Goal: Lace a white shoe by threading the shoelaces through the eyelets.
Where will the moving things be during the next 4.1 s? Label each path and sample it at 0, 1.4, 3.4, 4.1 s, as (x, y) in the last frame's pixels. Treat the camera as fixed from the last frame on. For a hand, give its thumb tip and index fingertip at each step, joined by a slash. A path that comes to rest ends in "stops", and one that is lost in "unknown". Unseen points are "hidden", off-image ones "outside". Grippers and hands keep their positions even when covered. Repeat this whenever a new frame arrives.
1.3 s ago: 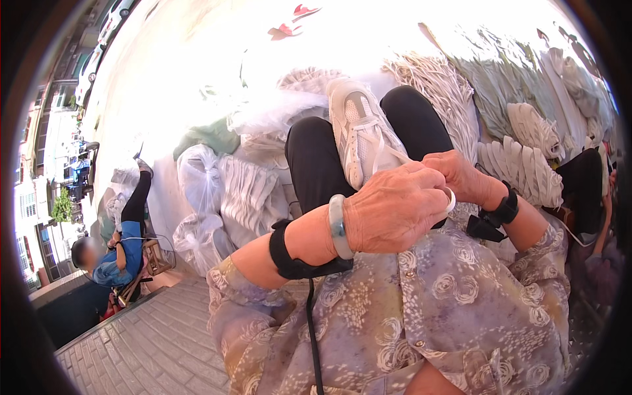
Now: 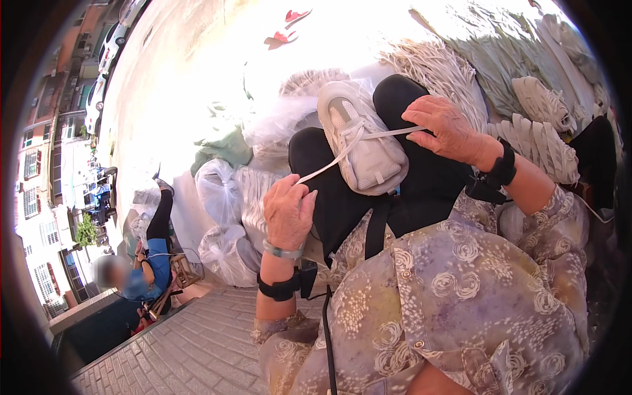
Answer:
white sneaker: (361, 138) (345, 144) (371, 133) (362, 132)
white shoelace: (359, 136) (345, 139) (363, 136) (365, 123)
left hand: (311, 194)/(306, 190) (325, 177)/(323, 162) (202, 266)/(209, 279) (373, 158)/(372, 164)
right hand: (414, 137)/(409, 118) (380, 136)/(378, 130) (573, 88)/(574, 98) (373, 106)/(376, 114)

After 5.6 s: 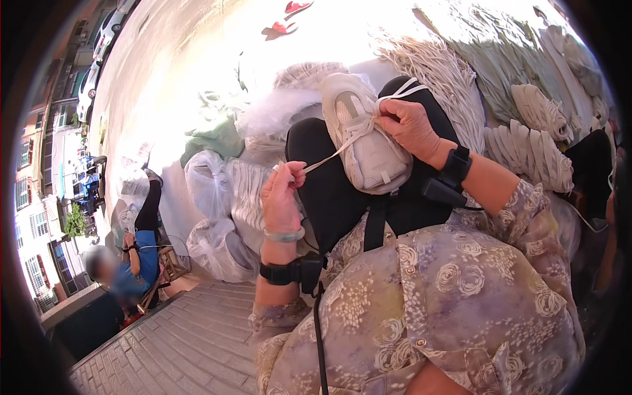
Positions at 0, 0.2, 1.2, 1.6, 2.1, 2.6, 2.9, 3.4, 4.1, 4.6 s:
white shoelace: (357, 133) (359, 131) (333, 124) (332, 125) (330, 120) (343, 127) (342, 128) (341, 128) (368, 126) (360, 130)
left hand: (281, 166)/(299, 165) (316, 152)/(329, 155) (337, 129)/(331, 128) (338, 128)/(332, 125) (347, 127)/(338, 130) (359, 154)/(345, 133) (348, 151)/(345, 147) (346, 145)/(348, 132) (344, 140)/(334, 130) (320, 139)/(316, 116)
right hand: (379, 121)/(380, 118) (386, 121)/(394, 117) (371, 151)/(357, 125) (371, 151)/(356, 124) (371, 148)/(358, 124) (365, 147)/(366, 143) (356, 144)/(360, 138) (367, 144)/(368, 143) (492, 136)/(495, 135) (402, 144)/(395, 133)

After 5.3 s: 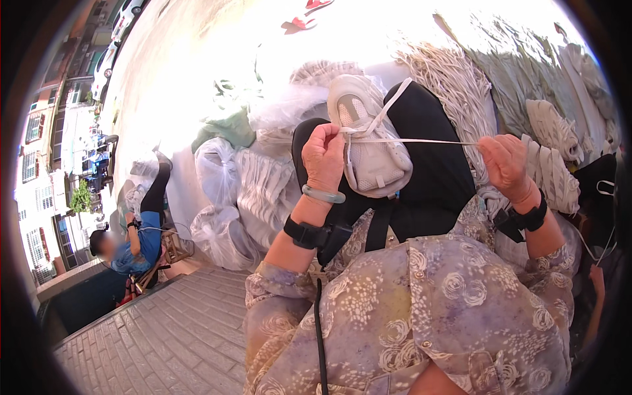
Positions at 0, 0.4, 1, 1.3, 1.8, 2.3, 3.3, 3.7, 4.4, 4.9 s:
white sneaker: (369, 136) (369, 137) (374, 136) (374, 137) (373, 137) (374, 136) (377, 129) (380, 132) (376, 126) (382, 132)
white shoelace: (373, 136) (373, 136) (382, 133) (381, 132) (379, 134) (376, 136) (382, 114) (379, 116) (373, 111) (370, 126)
left hand: (339, 133)/(341, 128) (350, 147)/(346, 138) (362, 137)/(361, 134) (360, 138)/(359, 136) (358, 135)/(351, 134) (349, 146)/(349, 148) (378, 130)/(373, 125) (381, 132)/(372, 126) (376, 124)/(367, 118) (296, 183)/(290, 178)
right hand: (483, 148)/(485, 143) (454, 170)/(462, 163) (424, 164)/(429, 154) (423, 161)/(428, 154) (422, 160)/(429, 156) (426, 160)/(431, 158) (396, 141)/(395, 126) (396, 137)/(393, 131) (385, 131)/(384, 125) (401, 133)/(406, 126)

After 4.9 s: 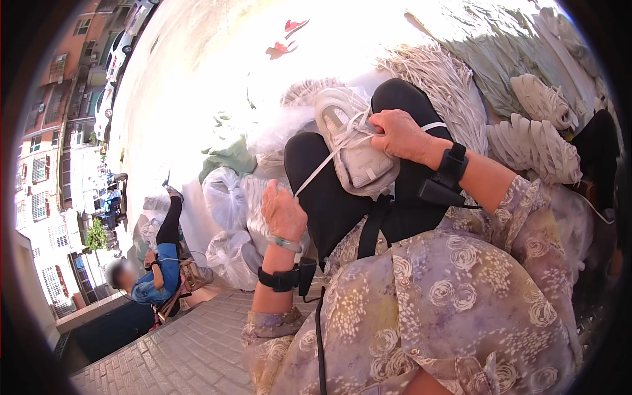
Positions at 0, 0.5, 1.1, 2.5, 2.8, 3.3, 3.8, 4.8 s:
white shoelace: (346, 138) (347, 141) (349, 137) (342, 146) (340, 142) (345, 139) (343, 143) (344, 152)
left hand: (289, 204)/(283, 200) (274, 247)/(272, 249) (327, 188)/(323, 192) (324, 193)/(316, 180) (343, 162)/(336, 149) (344, 164)/(339, 165) (321, 166)/(322, 169) (261, 231)/(261, 233)
right hand: (374, 139)/(379, 132) (371, 147)/(378, 136) (372, 144)/(378, 131) (359, 137)/(355, 132) (355, 140)/(357, 137) (366, 145)/(361, 136) (374, 152)/(372, 139) (481, 82)/(480, 80)

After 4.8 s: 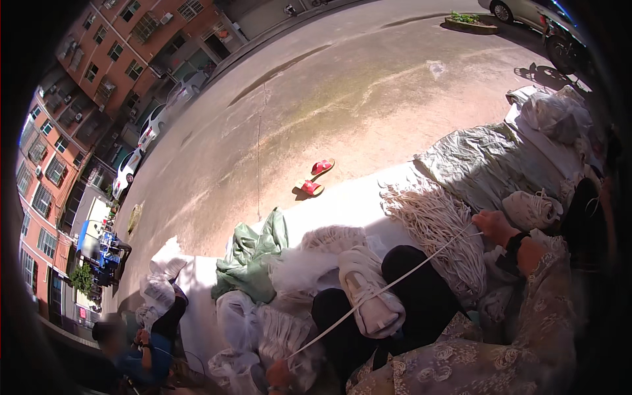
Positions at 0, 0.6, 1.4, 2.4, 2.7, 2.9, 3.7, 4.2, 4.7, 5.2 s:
white shoelace: (369, 296) (364, 302) (374, 289) (371, 292) (369, 293) (369, 291) (346, 294) (349, 291) (359, 292) (354, 298)
left hand: (282, 353)/(281, 355) (190, 374)/(193, 375) (375, 304)/(373, 313) (303, 306)/(311, 304) (323, 313)/(330, 312) (349, 309)/(357, 309) (354, 294)/(348, 297) (355, 292)/(348, 294) (372, 307)/(353, 300) (361, 309)/(362, 301)
right hand: (479, 224)/(478, 223) (555, 126)/(545, 114) (386, 274)/(384, 279) (389, 281)/(390, 281) (388, 281)/(390, 280) (394, 280)/(398, 278) (378, 302)/(374, 297) (379, 302)/(371, 294) (377, 298)/(371, 293) (371, 303)/(372, 300)

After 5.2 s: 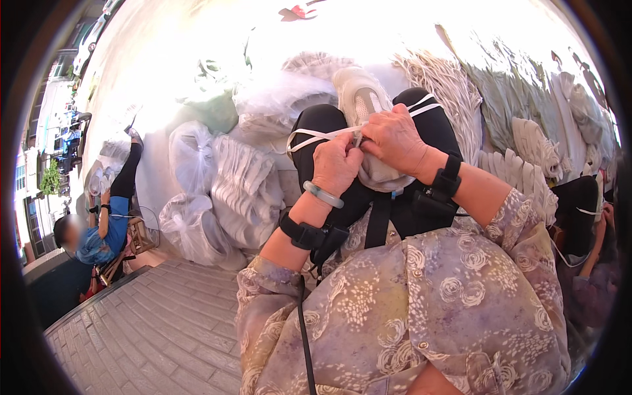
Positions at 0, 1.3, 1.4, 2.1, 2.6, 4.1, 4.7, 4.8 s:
white shoelace: (346, 130) (380, 126) (381, 126) (377, 128) (386, 127) (356, 130) (375, 126) (377, 125)
left hand: (353, 148)/(354, 139) (344, 127)/(343, 112) (344, 127)/(344, 113) (331, 123)/(332, 119) (363, 129)/(360, 124) (219, 255)/(214, 253) (347, 144)/(341, 138) (357, 145)/(350, 141)
right hand: (368, 143)/(370, 141) (466, 161)/(469, 150) (458, 159)/(460, 147) (464, 148)/(463, 146) (445, 160)/(445, 139) (397, 142)/(401, 109) (397, 120)/(394, 114) (393, 116)/(389, 117)

